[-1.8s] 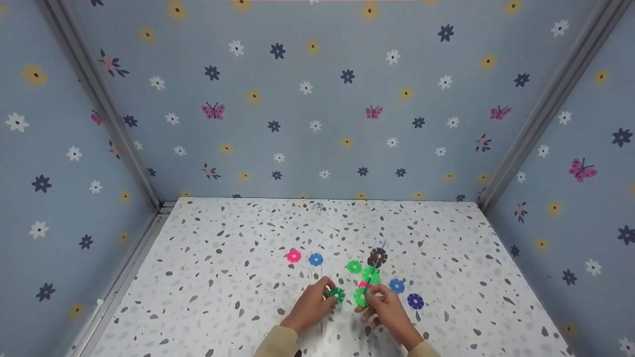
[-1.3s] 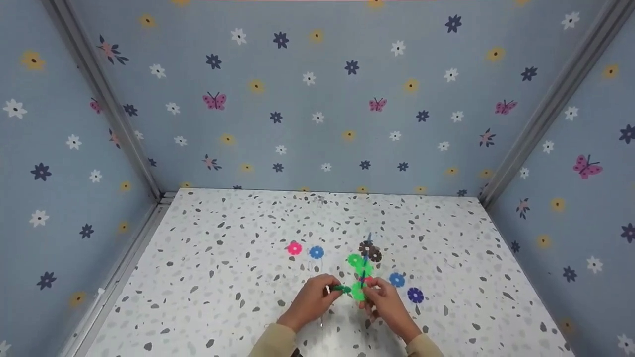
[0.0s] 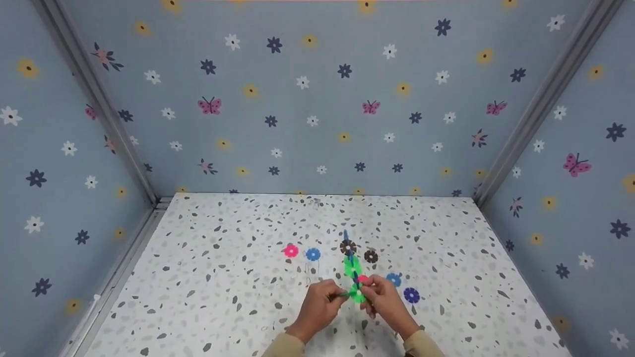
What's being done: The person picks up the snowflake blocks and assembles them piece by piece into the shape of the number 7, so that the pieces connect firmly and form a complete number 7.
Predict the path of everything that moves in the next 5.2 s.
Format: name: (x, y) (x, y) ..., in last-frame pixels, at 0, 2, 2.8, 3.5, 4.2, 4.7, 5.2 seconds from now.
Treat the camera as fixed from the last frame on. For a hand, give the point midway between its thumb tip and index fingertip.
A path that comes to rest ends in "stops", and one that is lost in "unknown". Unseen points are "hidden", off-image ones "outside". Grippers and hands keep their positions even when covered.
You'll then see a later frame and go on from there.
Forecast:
dark green snowflake block: (345, 295) (350, 286) (348, 282) (351, 285) (351, 287) (351, 287) hidden
light blue snowflake block: (313, 254) (317, 269) (332, 282) (336, 286) (340, 287) stops
left hand: (341, 291) (311, 267) (325, 275) (329, 277) (332, 279) (330, 279) (335, 278)

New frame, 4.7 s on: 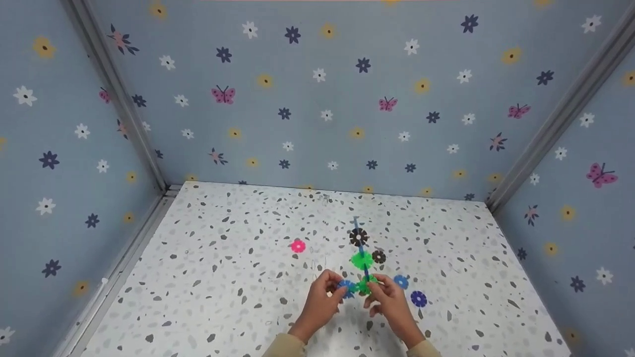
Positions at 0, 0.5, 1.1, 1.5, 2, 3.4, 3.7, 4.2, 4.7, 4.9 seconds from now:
multicolored snowflake block assembly: (363, 261) (366, 258) (372, 262) (375, 260) (382, 261) (382, 258) (382, 258) (380, 256) stops
light blue snowflake block: (347, 289) (352, 287) (354, 290) (358, 289) (365, 290) (365, 286) (364, 284) stops
pink snowflake block: (298, 246) (298, 246) (298, 246) (298, 246) (299, 246) (306, 263) (310, 272) (329, 281) (341, 284) (343, 284)
left hand: (338, 278) (343, 277) (345, 280) (328, 264) (292, 242) (299, 257) (304, 263) (321, 275) (336, 282) (337, 283)

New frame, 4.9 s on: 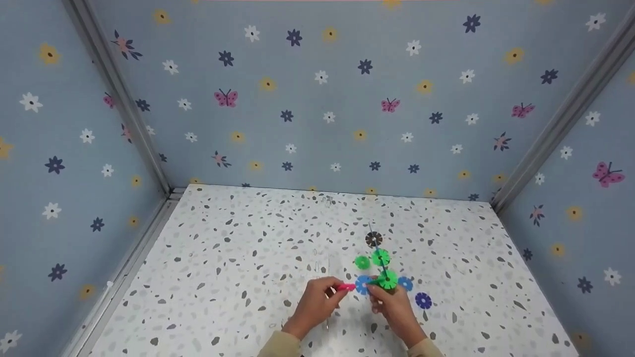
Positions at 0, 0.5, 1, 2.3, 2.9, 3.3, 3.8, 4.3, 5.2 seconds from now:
multicolored snowflake block assembly: (381, 258) (381, 259) (381, 260) (384, 247) (397, 249) (407, 248) (403, 250) (398, 250) (394, 248)
dark green snowflake block: hidden hidden (378, 277) (389, 270) (400, 271) (407, 271) (403, 272) (400, 272) (396, 271)
light blue snowflake block: (364, 285) (364, 285) (368, 285) (378, 277) (388, 275) (393, 274) (390, 275) (387, 274) (382, 275)
pink snowflake block: (346, 287) (347, 288) (354, 291) (368, 282) (378, 282) (386, 279) (382, 281) (377, 280) (371, 281)
pink snowflake block: (373, 282) (373, 282) (373, 282) (373, 282) (373, 282) (373, 282) (373, 287) (362, 290) (355, 285)
left hand: (341, 286) (342, 285) (349, 287) (362, 281) unknown
right hand: (361, 278) (362, 277) (363, 269) (373, 260) (382, 268) (388, 264) (385, 264) (380, 263) (375, 265)

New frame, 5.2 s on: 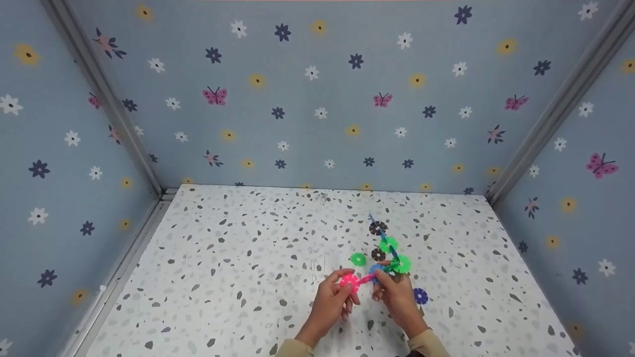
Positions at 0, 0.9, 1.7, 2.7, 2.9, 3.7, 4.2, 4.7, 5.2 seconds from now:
multicolored snowflake block assembly: (389, 245) (389, 245) (387, 242) (411, 242) (413, 242) (417, 243) (411, 242) (404, 242) (401, 243)
dark green snowflake block: (391, 268) (391, 267) (389, 266) (411, 265) (413, 266) (418, 268) (411, 264) (405, 265) (402, 266)
light blue snowflake block: (377, 273) (377, 272) (377, 272) (395, 267) (398, 268) (403, 270) (396, 266) (390, 267) (387, 270)
pink snowflake block: (366, 279) (366, 278) (367, 278) (387, 273) (390, 273) (394, 274) (387, 271) (381, 272) (380, 275)
pink snowflake block: (349, 284) (348, 286) (356, 283) (375, 276) (377, 276) (380, 278) (373, 274) (367, 276) (367, 280)
bright green snowflake block: (358, 259) (358, 259) (358, 259) (358, 259) (358, 258) (355, 267) (347, 274) (349, 280) (353, 284)
left hand: (346, 272) (341, 274) (350, 273) (347, 255) (352, 253) (349, 260) (343, 270) (343, 277) (346, 280)
right hand: (370, 263) (370, 262) (370, 262) (389, 257) (392, 258) (396, 259) (390, 255) (384, 258) (381, 261)

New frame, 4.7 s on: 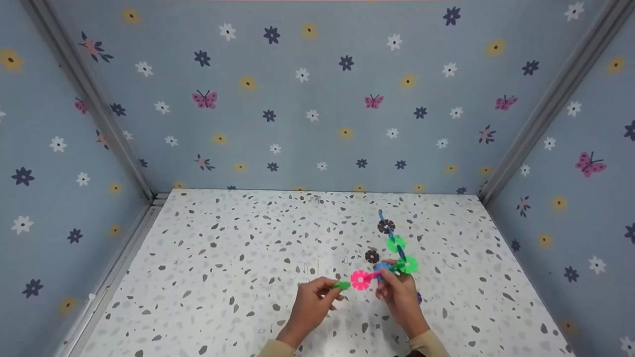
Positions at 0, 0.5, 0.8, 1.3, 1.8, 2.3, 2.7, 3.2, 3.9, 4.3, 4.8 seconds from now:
multicolored snowflake block assembly: (397, 244) (393, 245) (392, 247) (390, 245) (385, 246) (358, 256) (339, 247) (331, 240) (325, 234) (317, 228) (309, 229)
dark green snowflake block: (398, 267) (395, 268) (395, 269) (393, 269) (394, 271) (374, 280) (358, 266) (351, 259) (347, 251) (340, 241) (334, 235)
light blue snowflake block: (383, 270) (380, 272) (380, 273) (379, 272) (381, 277) (366, 291) (353, 279) (348, 271) (344, 263) (338, 254) (336, 248)
pink snowflake block: (374, 275) (372, 278) (372, 278) (371, 279) (372, 286) (359, 303) (347, 291) (345, 283) (342, 275) (337, 267) (338, 260)
pink snowflake block: (360, 280) (360, 283) (359, 284) (358, 285) (362, 295) (353, 316) (343, 304) (341, 296) (340, 287) (336, 281) (340, 273)
bright green snowflake block: (341, 285) (345, 289) (345, 289) (346, 292) (350, 303) (343, 330) (335, 320) (335, 312) (334, 305) (333, 297) (341, 290)
dark blue snowflake block: (420, 297) (420, 297) (420, 297) (420, 297) (420, 297) (420, 297) (418, 296) (416, 295) (408, 299) (357, 304) (345, 305)
left hand: (336, 281) (338, 283) (339, 284) (340, 287) (340, 291) (344, 303) (334, 295) (331, 286) (330, 280) (328, 272) (329, 266)
right hand: (376, 261) (374, 264) (374, 266) (371, 265) (372, 267) (356, 276) (396, 278) (403, 291) (397, 295) (352, 296) (342, 298)

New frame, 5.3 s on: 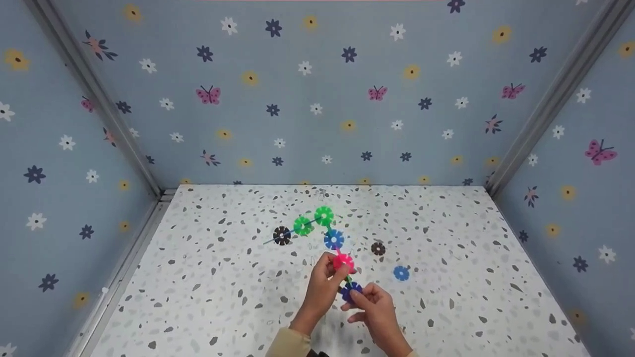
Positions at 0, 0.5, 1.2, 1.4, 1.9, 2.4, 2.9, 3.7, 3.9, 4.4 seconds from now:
multicolored snowflake block assembly: (303, 226) (306, 223) (308, 221) (309, 225) (300, 231) (331, 225) (393, 221) (455, 220) (450, 219) (436, 216)
dark green snowflake block: (328, 227) (331, 228) (334, 227) (335, 232) (328, 234) (356, 240) (407, 247) (462, 245) (456, 245) (442, 242)
light blue snowflake block: (334, 239) (335, 240) (338, 240) (338, 244) (332, 246) (355, 253) (398, 256) (448, 251) (443, 251) (429, 249)
pink snowflake block: (339, 251) (339, 252) (341, 253) (340, 256) (337, 258) (354, 266) (390, 264) (436, 256) (432, 256) (419, 253)
pink snowflake block: (343, 263) (342, 265) (342, 266) (342, 269) (341, 269) (351, 277) (382, 272) (425, 262) (422, 261) (409, 259)
bright green snowflake block: (348, 279) (346, 283) (348, 286) (348, 289) hidden hidden hidden (410, 271) (406, 272) (393, 268)
dark blue snowflake block: (351, 292) (350, 294) (350, 293) (350, 295) (350, 292) (350, 304) (368, 294) (402, 272) (398, 273) (384, 270)
light blue snowflake block: (401, 273) (401, 273) (401, 273) (401, 273) (401, 273) (401, 273) hidden hidden hidden (370, 288)
left hand: (338, 259) (339, 260) (340, 261) (339, 263) (337, 264) (350, 273) (371, 270) (396, 264) (390, 265) (369, 284)
right hand: (348, 286) (345, 288) (347, 287) (347, 289) (346, 286) (353, 267) (371, 263) (414, 252) (409, 251) (396, 249)

